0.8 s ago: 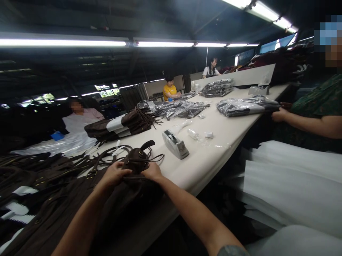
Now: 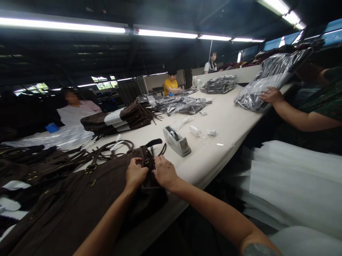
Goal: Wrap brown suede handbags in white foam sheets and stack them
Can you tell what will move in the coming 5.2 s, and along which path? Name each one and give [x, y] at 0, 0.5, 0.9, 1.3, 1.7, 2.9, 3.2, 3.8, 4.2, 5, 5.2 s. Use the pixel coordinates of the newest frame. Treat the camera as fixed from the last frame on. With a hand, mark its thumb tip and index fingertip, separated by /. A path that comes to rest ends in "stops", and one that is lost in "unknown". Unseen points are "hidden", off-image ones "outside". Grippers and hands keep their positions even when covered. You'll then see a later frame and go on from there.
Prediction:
brown suede handbag: [100, 201] [93, 208] [87, 210] [86, 212] [89, 208] [103, 209] [88, 222] [63, 242] [62, 236] [56, 248] [48, 253]
left hand: [145, 170]/[142, 160] [146, 160]/[149, 164] [156, 168]/[152, 160] [159, 171]/[151, 159] [160, 167]/[151, 156] [107, 179]/[106, 167] outside outside outside outside outside
right hand: [151, 171]/[151, 166] [152, 157]/[146, 170] [146, 188]/[152, 197] [155, 191]/[154, 192] [157, 212]/[152, 193] [148, 208]/[144, 188] [149, 213]/[141, 199] [56, 204]/[13, 215] [42, 197]/[38, 206] [51, 201]/[42, 216] [55, 209]/[27, 234]

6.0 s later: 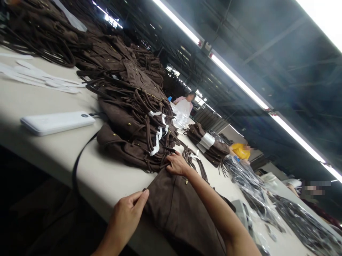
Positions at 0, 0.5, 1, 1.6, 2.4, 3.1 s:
brown suede handbag: [187, 215] [187, 211] [188, 209] [189, 216] [181, 207] [189, 218]
left hand: [148, 191]/[145, 205] [147, 193]/[142, 206] [153, 187]/[144, 197] [179, 178]/[185, 176] [169, 194]/[171, 191] [180, 204]/[176, 187]
right hand: [167, 167]/[166, 166] [164, 159]/[172, 165] [169, 154]/[176, 147] [170, 153]/[175, 148] unknown

